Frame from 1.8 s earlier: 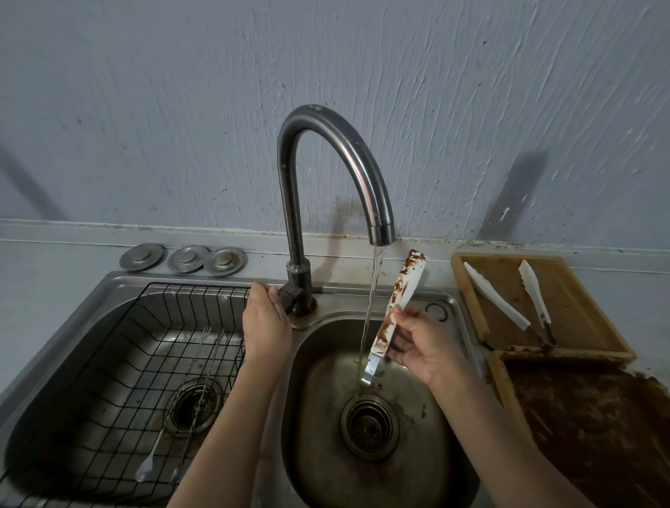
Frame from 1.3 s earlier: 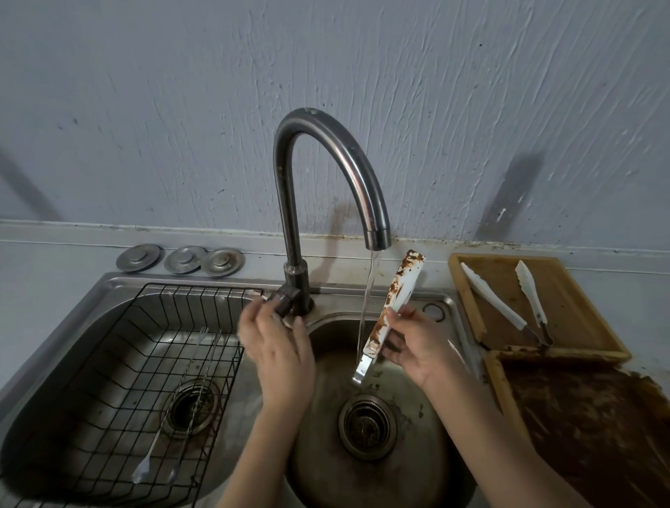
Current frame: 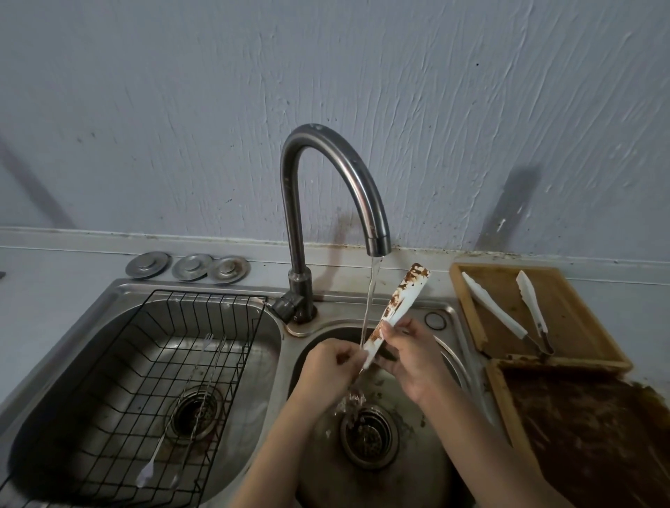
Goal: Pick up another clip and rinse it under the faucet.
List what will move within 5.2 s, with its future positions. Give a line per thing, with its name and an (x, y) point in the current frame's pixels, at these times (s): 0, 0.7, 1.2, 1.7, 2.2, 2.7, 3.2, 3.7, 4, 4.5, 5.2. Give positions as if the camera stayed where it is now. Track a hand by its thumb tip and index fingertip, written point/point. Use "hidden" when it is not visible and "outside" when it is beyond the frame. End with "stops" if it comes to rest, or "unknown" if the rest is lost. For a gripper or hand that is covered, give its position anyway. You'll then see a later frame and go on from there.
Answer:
white plastic tongs: (389, 318) (368, 355) (359, 327) (360, 337) (350, 331) (361, 339) (375, 350) (398, 360) (400, 372) (403, 382) (409, 390)
left hand: (370, 351)/(372, 363) (392, 370)/(396, 368) (374, 339)/(385, 342) (364, 344)/(383, 350) (354, 344)/(377, 342) (365, 350)/(386, 359) (378, 358)/(385, 365) (382, 363)/(390, 369) (380, 368)/(390, 380) (371, 364)/(390, 392) (340, 365)/(389, 403)
right hand: (376, 328)/(383, 326) (386, 352)/(393, 370) (380, 340)/(382, 340) (377, 351)/(366, 328) (357, 330)/(359, 326) (372, 340)/(380, 347) (384, 354)/(397, 370) (409, 355)/(417, 368) (407, 365)/(412, 375) (415, 383)/(417, 387) (421, 390)/(422, 396)

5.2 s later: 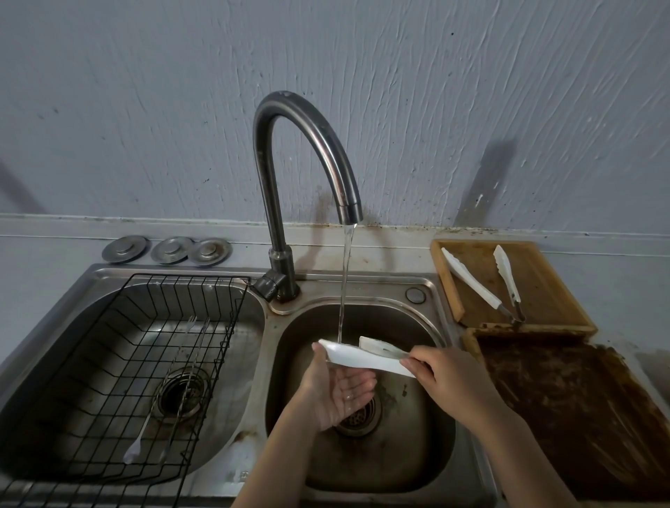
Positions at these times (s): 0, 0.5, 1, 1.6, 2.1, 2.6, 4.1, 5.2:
white plastic tongs: (387, 359) (392, 354) (402, 357) (403, 329) (404, 336) (405, 335) (376, 324) (333, 309)
left hand: (322, 339)/(369, 373) (323, 342)/(373, 368) (337, 341)/(356, 375) (329, 331)/(357, 347) (345, 340)/(354, 335) (335, 326)/(349, 328) (354, 307)/(334, 294) (329, 312)/(335, 310)
right hand: (399, 357)/(400, 364) (405, 355)/(411, 368) (409, 360)/(425, 381) (425, 342)/(428, 329) (421, 346)/(428, 332) (422, 336)/(425, 343) (382, 336)/(385, 351) (337, 308)/(335, 331)

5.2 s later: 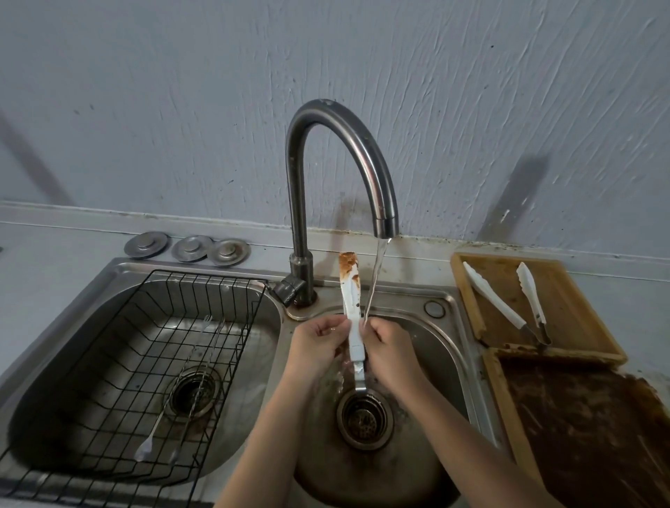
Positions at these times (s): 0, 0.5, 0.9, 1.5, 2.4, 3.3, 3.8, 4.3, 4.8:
white plastic tongs: (354, 319) (359, 322) (361, 341) (369, 355) (394, 368) (413, 368) (415, 338) (418, 345) (416, 344)
left hand: (350, 322)/(355, 321) (353, 336)/(347, 325) (364, 359)/(339, 330) (376, 348)/(365, 346) (346, 327)/(382, 360) (362, 352)/(378, 363) (346, 327)/(360, 322) (366, 337)/(367, 347) (357, 312)/(370, 333)
right hand: (358, 319)/(355, 342) (352, 337)/(366, 357) (361, 353)/(359, 365) (370, 369)/(380, 385) (401, 357)/(416, 407) (432, 371)/(441, 413) (420, 373)/(438, 319) (428, 369)/(446, 344) (426, 368)/(439, 349)

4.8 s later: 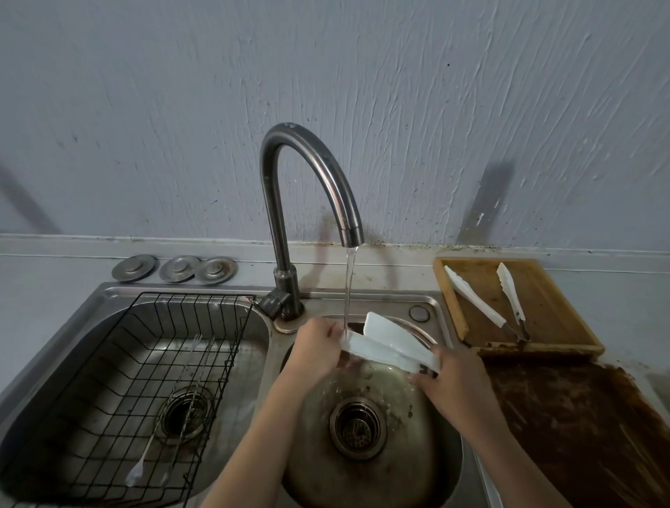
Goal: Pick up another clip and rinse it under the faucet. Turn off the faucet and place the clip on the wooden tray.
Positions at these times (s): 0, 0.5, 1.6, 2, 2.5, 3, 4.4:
white plastic tongs: (398, 348) (366, 337) (342, 339) (340, 364) (363, 379) (383, 334) (517, 301)
left hand: (339, 320)/(353, 340) (317, 327)/(325, 334) (314, 349)/(334, 350) (304, 328)/(313, 334) (265, 302)/(253, 307) (265, 303)/(254, 296) (442, 327)/(465, 300)
right hand: (409, 370)/(421, 351) (373, 342)/(391, 317) (331, 298)/(329, 300) (338, 364)/(349, 385) (362, 353)/(356, 400) (381, 336)/(371, 356) (499, 305)/(527, 290)

